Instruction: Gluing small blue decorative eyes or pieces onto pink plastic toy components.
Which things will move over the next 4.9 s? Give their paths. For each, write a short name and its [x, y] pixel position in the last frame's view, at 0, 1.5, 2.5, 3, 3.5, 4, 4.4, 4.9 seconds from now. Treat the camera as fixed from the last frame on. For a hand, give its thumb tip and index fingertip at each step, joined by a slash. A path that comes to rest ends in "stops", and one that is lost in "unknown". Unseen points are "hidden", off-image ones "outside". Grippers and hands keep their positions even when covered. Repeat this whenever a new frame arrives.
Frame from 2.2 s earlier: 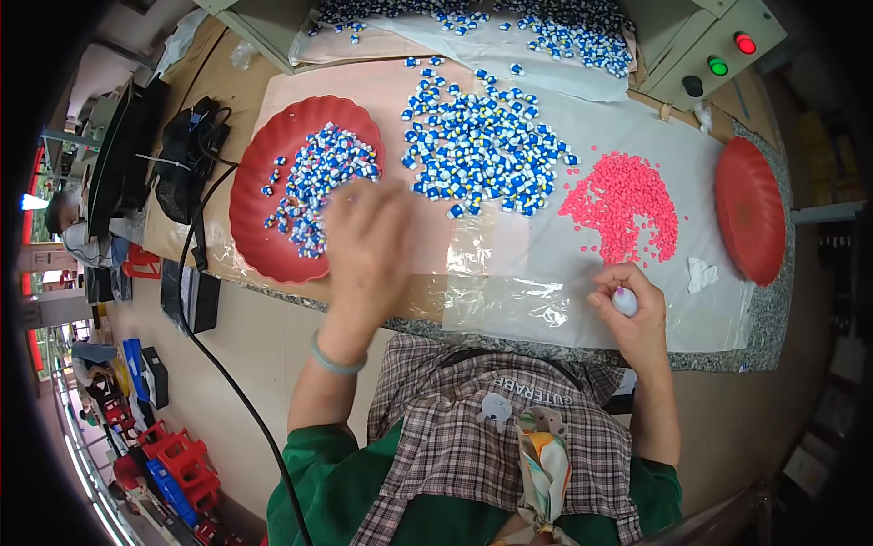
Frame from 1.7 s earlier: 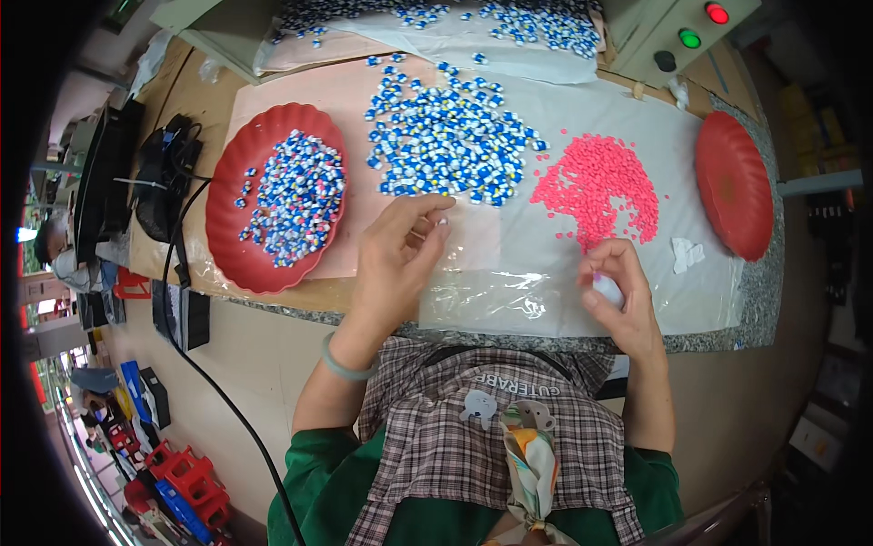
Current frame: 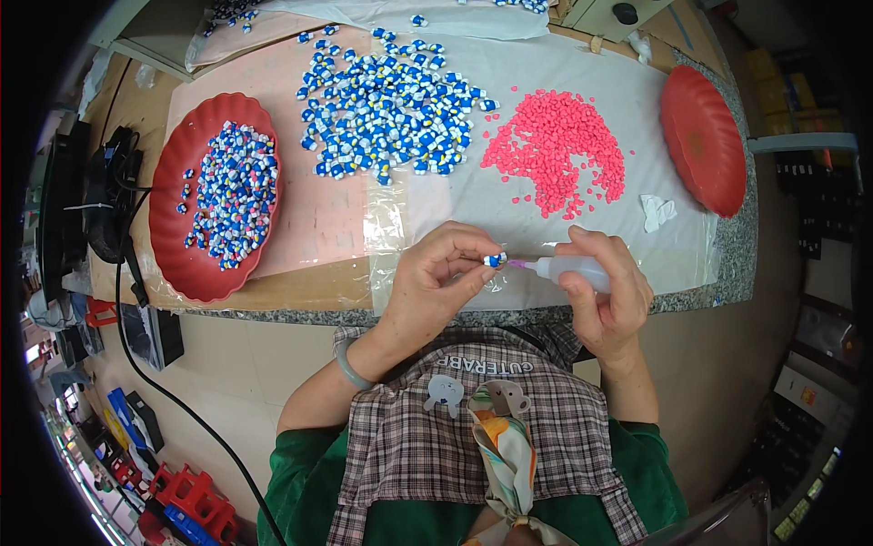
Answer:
small glue bottle with purple nozzle: [570, 270] [557, 223] [563, 245] [555, 223] [414, 198] [480, 209] [532, 217] [538, 268]
small blue and white toy figure: [495, 259] [487, 261] [495, 262] [499, 283] [445, 296] [439, 289] [453, 279] [495, 280]
left hand: [491, 273]/[496, 248] [486, 274]/[491, 251] [489, 272]/[495, 252] [484, 288]/[495, 272] [437, 305]/[442, 287] [433, 298]/[438, 281] [447, 289]/[455, 258] [489, 290]/[498, 248]
right hand: [560, 271]/[580, 226] [552, 226]/[550, 206] [530, 250]/[542, 245] [517, 223]/[526, 215] [426, 205]/[408, 185] [461, 216]/[462, 203] [490, 233]/[484, 228] [512, 247]/[508, 234]

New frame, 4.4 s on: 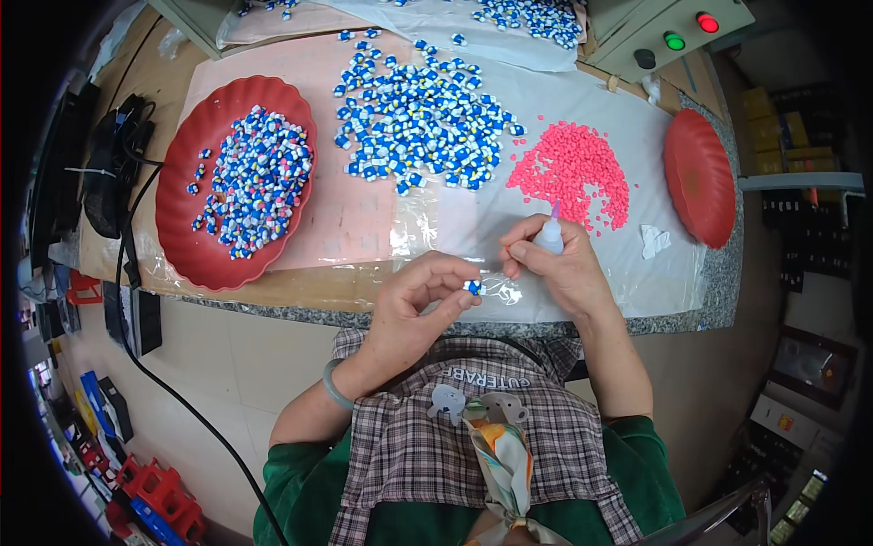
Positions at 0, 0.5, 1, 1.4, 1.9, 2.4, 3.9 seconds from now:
small glue bottle with purple nozzle: [550, 236] [552, 283] [550, 274] [561, 262] [552, 269] [575, 266] [566, 271]
small blue and white toy figure: [473, 288] [509, 292] [507, 286] [508, 284] [508, 282] [506, 269] [415, 235]
left hand: [467, 298]/[477, 269] [503, 301]/[514, 263] [504, 293]/[517, 260] [506, 292]/[517, 260] [507, 291]/[516, 259] [499, 280]/[507, 258] [435, 240]/[445, 229]
right hand: [510, 249]/[505, 243] [528, 263]/[527, 250] [530, 263]/[527, 246] [526, 261]/[530, 250] [529, 265]/[533, 255] [535, 270]/[541, 263] [528, 278]/[542, 254]

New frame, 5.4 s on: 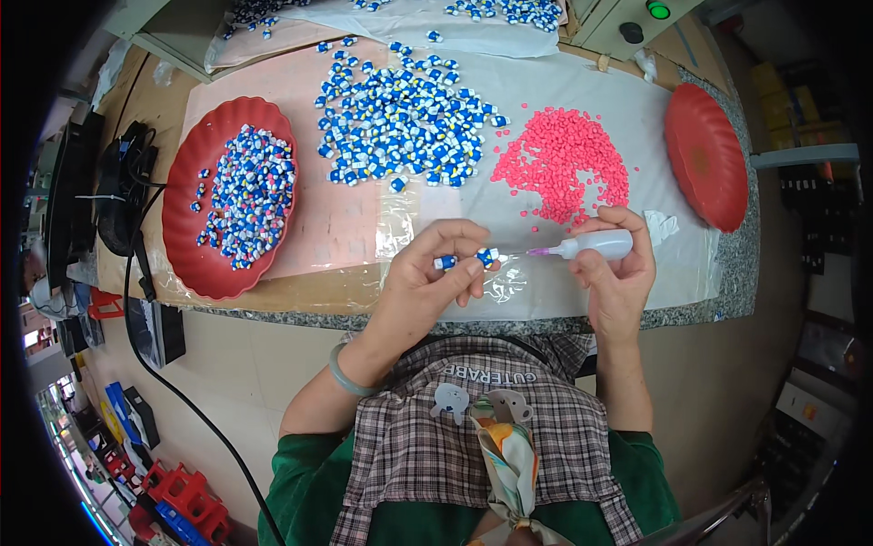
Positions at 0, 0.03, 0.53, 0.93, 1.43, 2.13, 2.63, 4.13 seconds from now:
small glue bottle with purple nozzle: [595, 246] [595, 247] [580, 273] [572, 275] [579, 270] [553, 237] [566, 237] [546, 266]
small blue and white toy figure: [487, 255] [487, 256] [494, 261] [495, 264] [494, 261] [491, 263] [494, 264] [500, 269]
left hand: [478, 259]/[488, 243] [479, 258]/[488, 242] [488, 274]/[498, 253] [488, 276]/[498, 253] [488, 274]/[498, 253] [486, 275]/[496, 255] [486, 276]/[498, 256] [492, 278]/[505, 257]
right hand: [582, 247]/[599, 208] [583, 247]/[599, 207] [573, 274]/[599, 224] [560, 279]/[590, 227] [572, 274]/[597, 227] [548, 235]/[548, 218] [553, 235]/[554, 220] [513, 278]/[525, 257]

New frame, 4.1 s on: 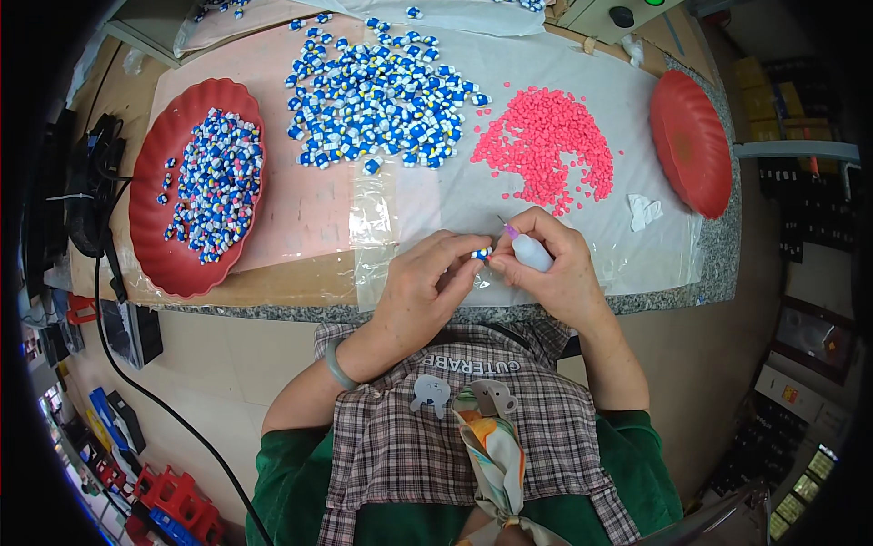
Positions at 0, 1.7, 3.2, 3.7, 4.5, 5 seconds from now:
small glue bottle with purple nozzle: [529, 251] [520, 265] [526, 237] [554, 236] [552, 238] [580, 242]
small blue and white toy figure: hidden [442, 271] [432, 257] [336, 222] [390, 242] [432, 268]
small blue and white toy figure: [371, 167] [371, 167] [371, 167] [371, 167] [443, 233] [478, 249]
left hand: [473, 263]/[486, 242] [473, 263]/[479, 240] [463, 256]/[477, 236] [378, 199]/[379, 195] [432, 222]/[443, 221] [473, 260]/[479, 236]
right hand: [495, 263]/[507, 242] [489, 256]/[499, 240] [485, 248]/[499, 246] [523, 240]/[528, 243] [552, 239]/[550, 217] [569, 241]/[586, 202]

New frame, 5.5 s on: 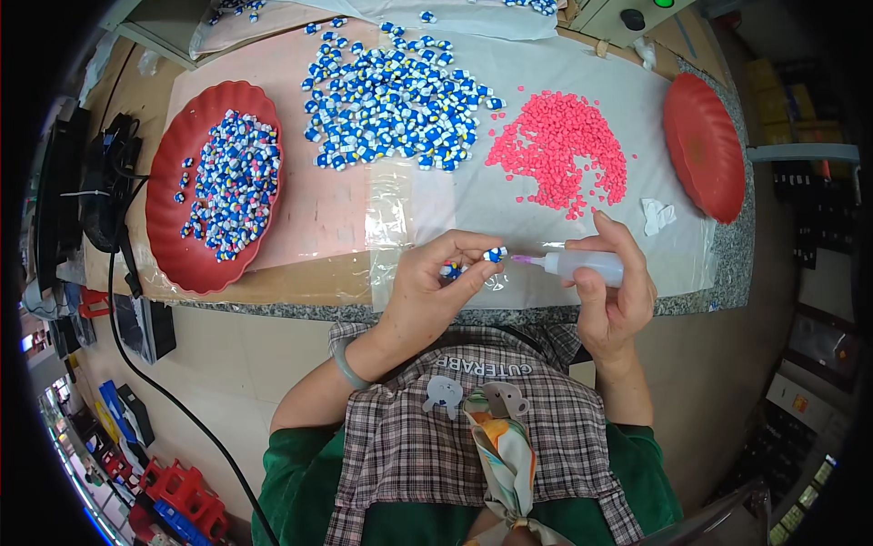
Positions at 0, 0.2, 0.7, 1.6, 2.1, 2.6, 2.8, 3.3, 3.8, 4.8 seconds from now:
small glue bottle with purple nozzle: [582, 266] [581, 266] [576, 267] [543, 209] [541, 208] [547, 214] [537, 219] [548, 241] [523, 253] [555, 249]
small blue and white toy figure: [452, 270] [452, 271] [451, 272] [431, 270] [434, 269] [434, 269] [433, 269] [434, 268] [447, 276] hidden
small blue and white toy figure: [495, 254] [495, 255] [495, 254] [471, 251] [474, 252] [474, 252] [473, 251] [477, 251] [480, 259] [436, 228]
left hand: [491, 267]/[496, 243] [491, 268]/[496, 244] [492, 267]/[497, 243] [465, 264]/[471, 241] [469, 265]/[475, 240] [468, 264]/[473, 240] [469, 264]/[474, 239] [472, 265]/[477, 239] [477, 270]/[485, 247] [428, 176]/[414, 159]
right hand: [570, 269]/[597, 219] [569, 268]/[595, 218] [560, 271]/[587, 220] [538, 212]/[531, 193] [527, 212]/[538, 197] [534, 216]/[534, 200] [532, 219]/[531, 205] [516, 248]/[524, 240] [495, 261]/[508, 242] [518, 250]/[527, 241]

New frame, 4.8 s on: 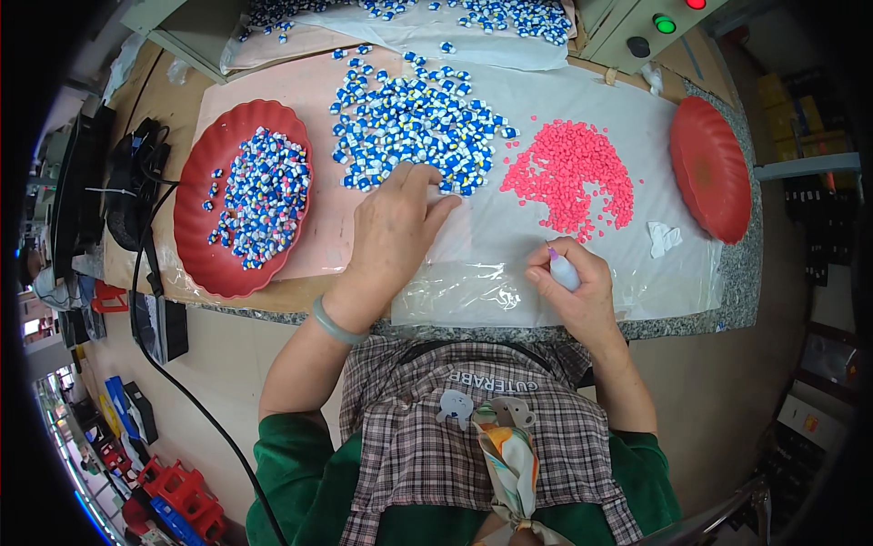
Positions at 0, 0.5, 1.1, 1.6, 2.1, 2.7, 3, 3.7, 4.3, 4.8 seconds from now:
small glue bottle with purple nozzle: [563, 270] [570, 273] [597, 264] [584, 284] [575, 286] [622, 249] [618, 250] [594, 247] [593, 249] [562, 277]
small blue and white toy figure: hidden hidden [455, 284] [464, 286] [464, 287] [462, 287] [462, 288] [463, 288] [465, 287] [471, 291]
small blue and white toy figure: [453, 248] [432, 232] [465, 269] [470, 271] [470, 272] [468, 273] [468, 273] [470, 274] [472, 273] [477, 278]
small blue and white toy figure: hidden [455, 227] [501, 269] [503, 273] [504, 274] [500, 276] [498, 277] [501, 278] [502, 278] [509, 281]
tiny pink plastic piece: hidden hidden hidden hidden hidden hidden hidden [577, 242] [571, 245] [526, 282]
left hand: [447, 200]/[435, 183] [460, 239]/[455, 223] [496, 280]/[498, 260] [499, 285]/[500, 267] [500, 285]/[501, 269] [498, 288]/[498, 270] [497, 287]/[497, 271] [497, 288]/[499, 272] stops
right hand: [529, 270]/[538, 263] [546, 275]/[556, 254] [580, 267]/[602, 228] [572, 290]/[601, 239] [561, 291]/[592, 241] [598, 246]/[616, 230] [602, 240]/[608, 230] [590, 246]/[593, 233] [588, 250]/[590, 237] [533, 285]/[544, 271]

